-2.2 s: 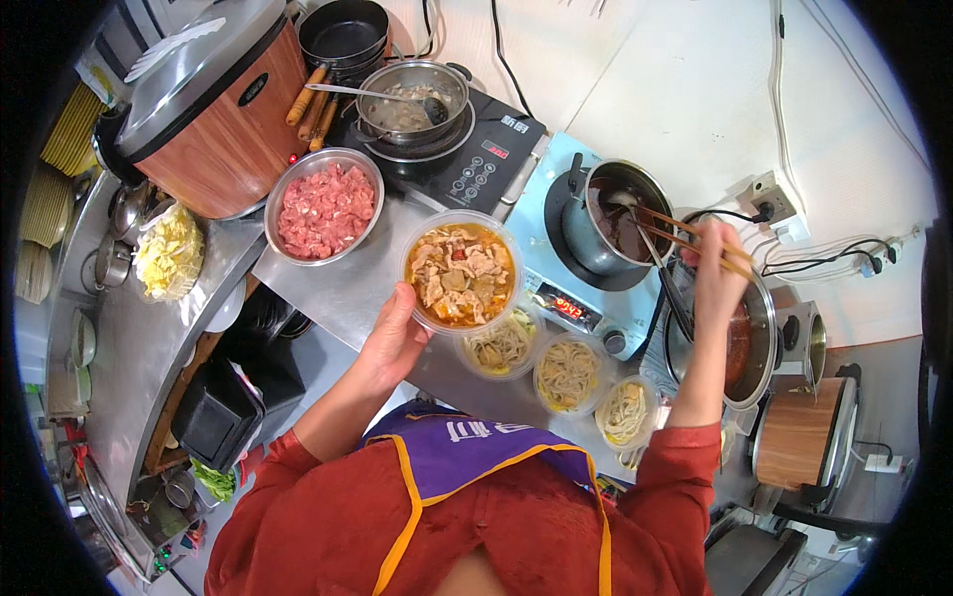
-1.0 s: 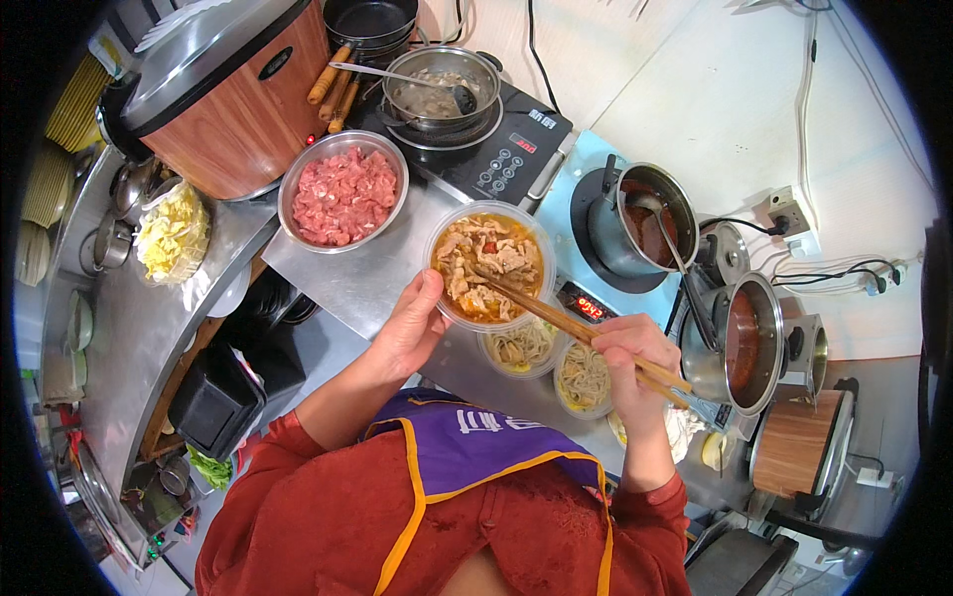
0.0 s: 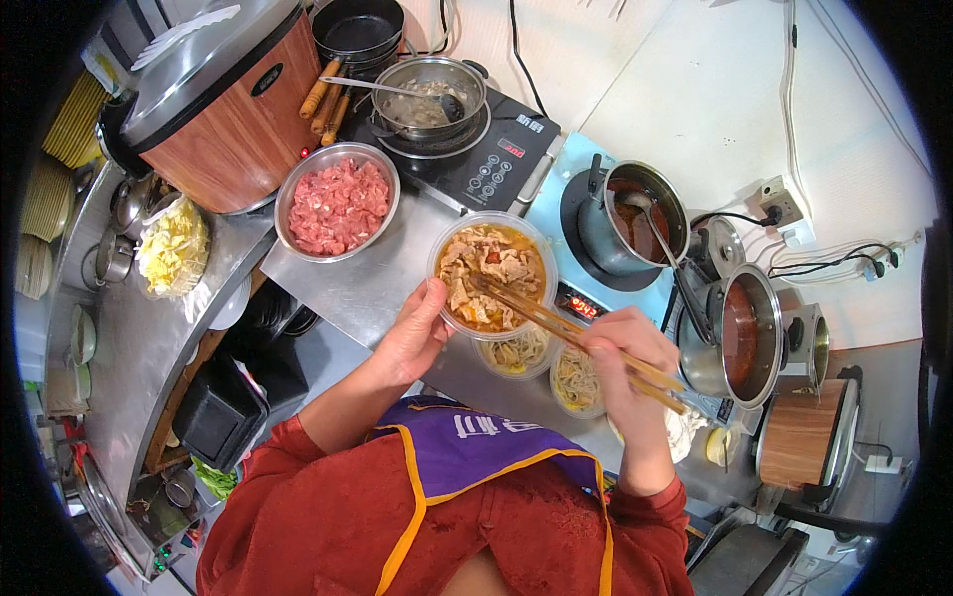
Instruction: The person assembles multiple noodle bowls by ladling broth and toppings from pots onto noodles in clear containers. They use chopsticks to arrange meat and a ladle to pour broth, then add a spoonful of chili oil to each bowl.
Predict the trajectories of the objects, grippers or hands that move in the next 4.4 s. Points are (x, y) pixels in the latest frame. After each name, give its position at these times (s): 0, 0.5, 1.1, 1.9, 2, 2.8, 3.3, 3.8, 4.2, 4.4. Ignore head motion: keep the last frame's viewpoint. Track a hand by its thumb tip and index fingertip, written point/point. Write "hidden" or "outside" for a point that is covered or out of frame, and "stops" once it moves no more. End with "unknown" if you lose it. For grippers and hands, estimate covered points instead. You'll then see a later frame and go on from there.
clear plastic bowl of cooked meat in broth: (491, 276) (494, 273) (495, 272) (492, 271) (492, 270) (498, 267) (496, 265) (507, 257) (521, 249) (525, 247)
pair of long wooden chopsticks: (578, 337) (586, 341) (622, 351) (626, 328) (630, 340) (637, 336) (723, 287) (682, 232) (697, 238) (704, 243)
left hand: (430, 277)/(462, 270) (433, 275)/(465, 265) (432, 274)/(466, 264) (428, 275)/(463, 265) (427, 274)/(463, 265) (436, 269)/(469, 259) (437, 265)/(466, 260) (447, 255)/(477, 253) (463, 247)/(493, 245) (467, 244)/(494, 243)
right hand: (583, 341)/(588, 339) (605, 339)/(601, 343) (644, 343)/(635, 354) (660, 317)/(640, 331) (661, 321)/(640, 337) (675, 325)/(657, 343) (733, 271)/(719, 278) (700, 212)/(687, 226) (722, 223)/(709, 236) (734, 230)/(719, 241)

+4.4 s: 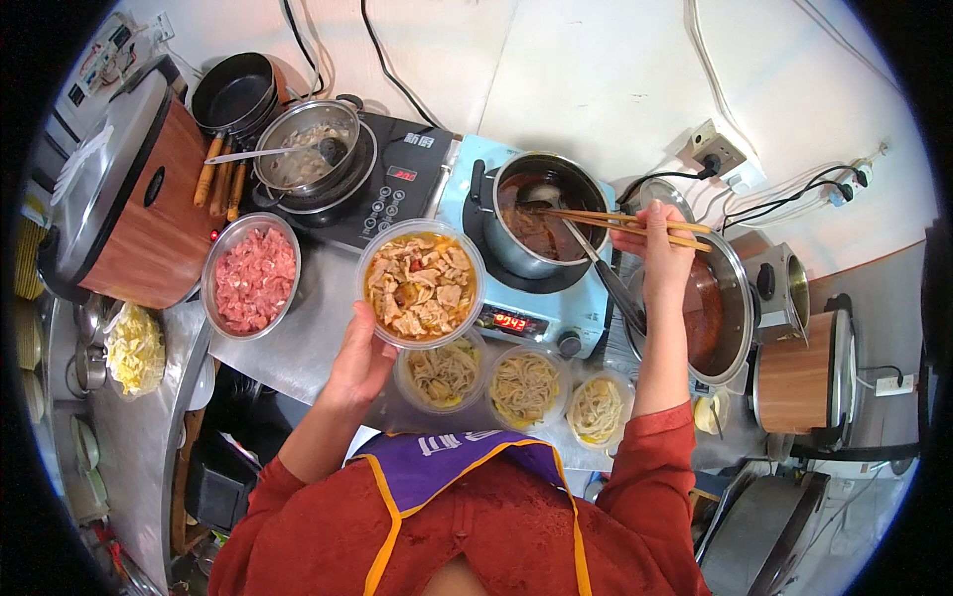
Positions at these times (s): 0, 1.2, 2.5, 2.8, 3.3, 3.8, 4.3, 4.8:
clear plastic bowl of cooked meat in broth: (421, 283) (428, 286) (403, 286) (397, 282) (405, 275) (421, 278) (420, 294) (415, 313)
pair of long wooden chopsticks: (622, 225) (571, 270) (587, 206) (597, 210) (612, 213) (589, 241) (564, 275) (533, 308)
left hand: (355, 302)/(396, 284) (364, 303)/(404, 284) (335, 304)/(376, 287) (328, 303)/(369, 281) (336, 294)/(379, 275) (352, 298)/(393, 281) (353, 316)/(394, 296) (348, 332)/(389, 308)
right hand: (655, 201)/(640, 218) (637, 225)/(621, 253) (587, 178)/(580, 197) (611, 186)/(600, 203) (638, 191)/(624, 207) (658, 215)/(637, 234) (638, 238)/(610, 262) (600, 271)/(575, 293)

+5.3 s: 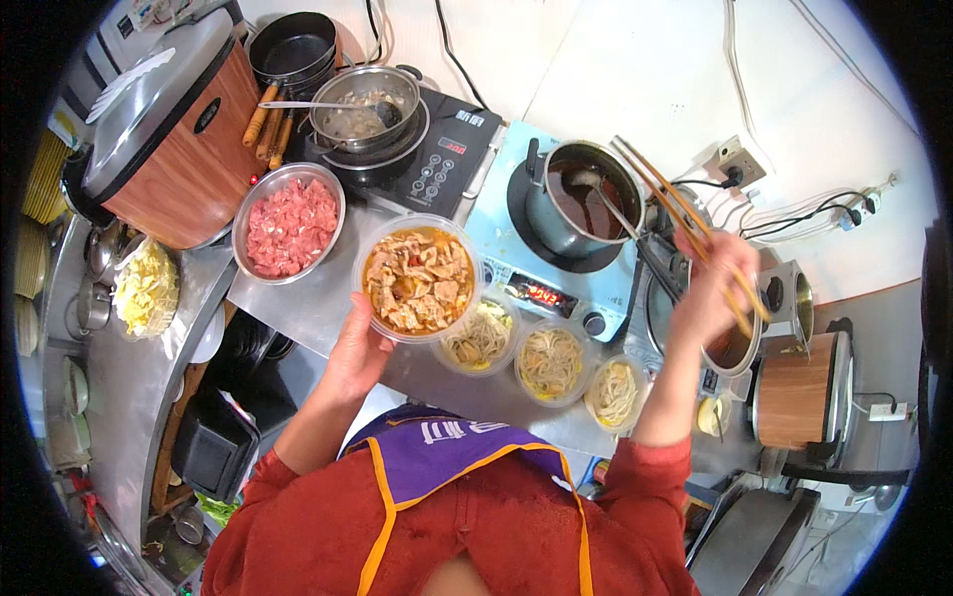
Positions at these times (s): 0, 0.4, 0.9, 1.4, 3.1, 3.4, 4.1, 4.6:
clear plastic bowl of cooked meat in broth: (418, 277) (367, 291) (333, 308) hidden (315, 297) (339, 306) (461, 292) (491, 269)
pair of long wooden chopsticks: (689, 231) (676, 270) (595, 261) (554, 225) (382, 369) (365, 310) stops
left hand: (354, 291)/(392, 279) (303, 305)/(342, 288) (274, 339)/(311, 314) unknown
right hand: (717, 239)/(701, 243) (667, 259)/(659, 257) (604, 274)/(598, 271) (572, 232)/(562, 229) (376, 341)/(375, 331) (426, 351)/(415, 336) (645, 278)/(641, 245) (671, 273)/(660, 255)

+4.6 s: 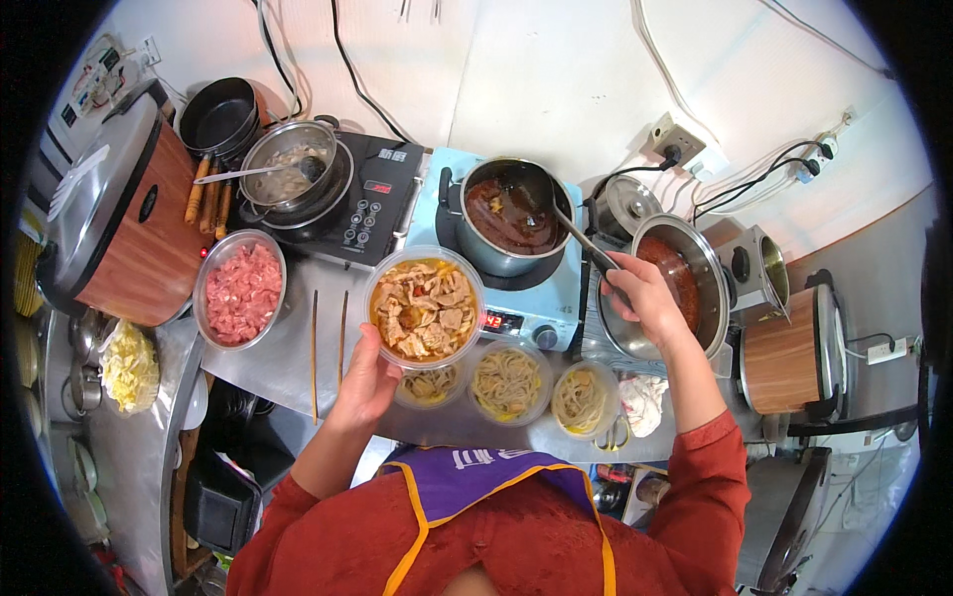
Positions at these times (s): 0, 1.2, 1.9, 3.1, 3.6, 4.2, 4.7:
clear plastic bowl of cooked meat in broth: (423, 307) (450, 295) (456, 340) (646, 415) (654, 407) (684, 398) (677, 394)
metal ladle with black handle: (573, 231) (553, 321) (563, 241) (609, 266) stops
small black spoon: (705, 403) (705, 403) (705, 403) (687, 400) (697, 399) (727, 399) (706, 410)
left hand: (361, 324)/(401, 307) (396, 297)/(429, 284) (393, 339)/(435, 331) (633, 427)/(627, 407) (638, 410)/(638, 399) (671, 401)/(661, 386) (672, 399)/(653, 384)
right hand: (609, 275)/(597, 258) (626, 384)/(599, 356) (574, 281)/(586, 256) (704, 410)/(703, 407) (716, 415)/(712, 409) (742, 419)/(746, 410) (718, 342)/(726, 332)

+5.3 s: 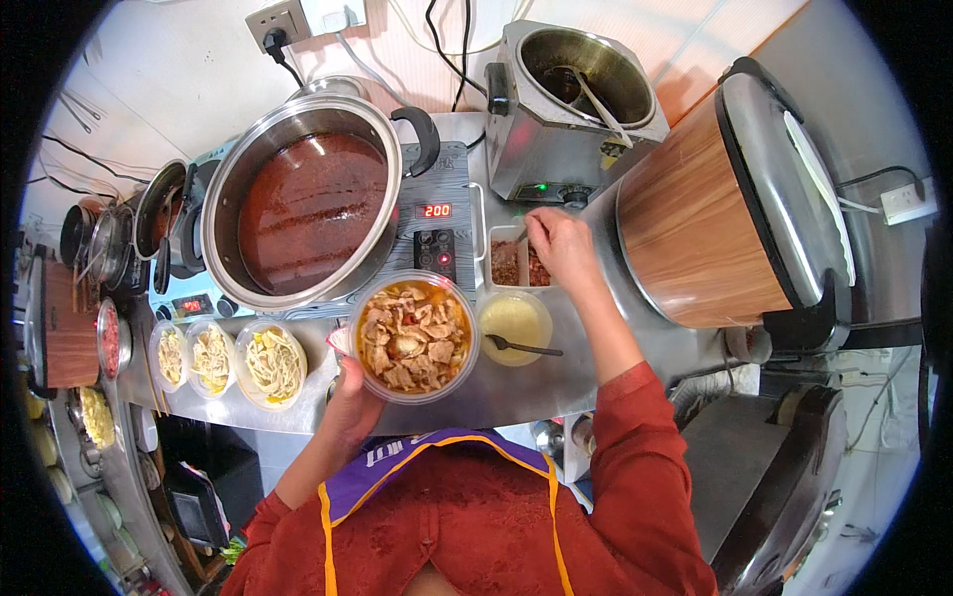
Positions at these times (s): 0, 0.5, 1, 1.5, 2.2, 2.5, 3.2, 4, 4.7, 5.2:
clear plastic bowl of cooked meat in broth: (418, 332) (420, 329) (443, 313) (428, 316) (455, 309) (468, 303) (444, 315) (426, 353) (480, 406) (469, 364)
small metal spoon with gold tip: (521, 238) (534, 245) (484, 305) (553, 257) (572, 256) (529, 291) (553, 279) stops
right hand: (532, 219)/(535, 216) (576, 218)/(564, 225) (538, 318)/(526, 305) (570, 251)/(568, 246) (620, 233)/(604, 237) (574, 293)/(567, 279) (590, 273)/(590, 268) (556, 310)/(562, 307) (532, 414)/(522, 400) (516, 372)/(505, 363)

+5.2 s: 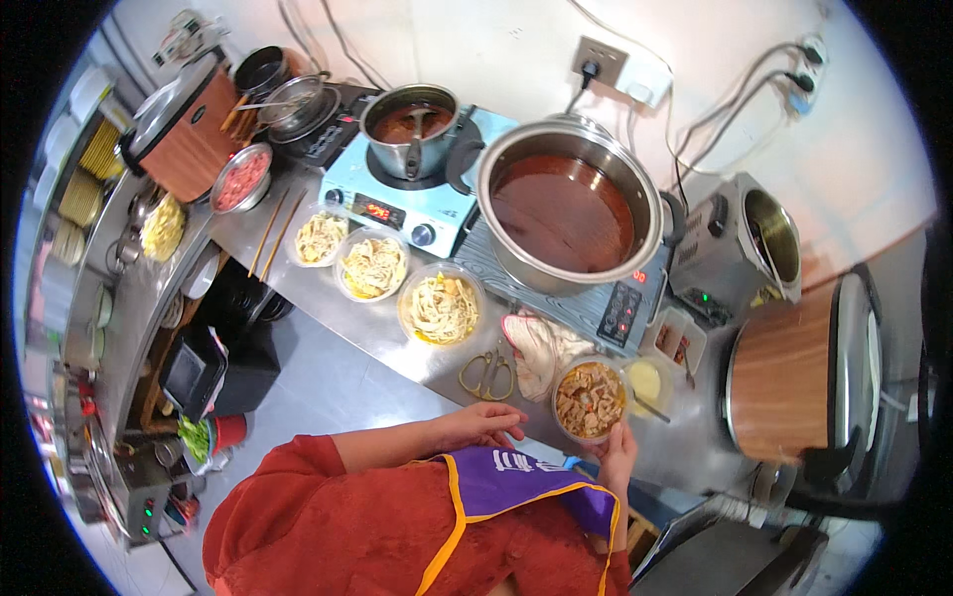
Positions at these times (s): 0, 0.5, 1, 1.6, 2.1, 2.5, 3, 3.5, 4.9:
large steel pot of red broth: (567, 207) (567, 207) (567, 207) (567, 207) (567, 207) (567, 207) (562, 207) (568, 207) (159, 294)
left hand: (518, 418)/(526, 420) (464, 368)/(474, 373) (342, 169)/(350, 172) (391, 106)/(383, 132) (343, 78)/(340, 82) (406, 267)/(439, 261) (469, 158)/(472, 167) (471, 162)/(466, 169) (113, 340)/(120, 316)
right hand: (619, 424)/(610, 415) (652, 405)/(647, 396) (624, 361)/(619, 353) (600, 342)/(599, 334) (570, 347)/(572, 338) (631, 337)/(631, 327) (674, 220)/(672, 217) (683, 227)/(671, 234) (226, 181)/(246, 169)

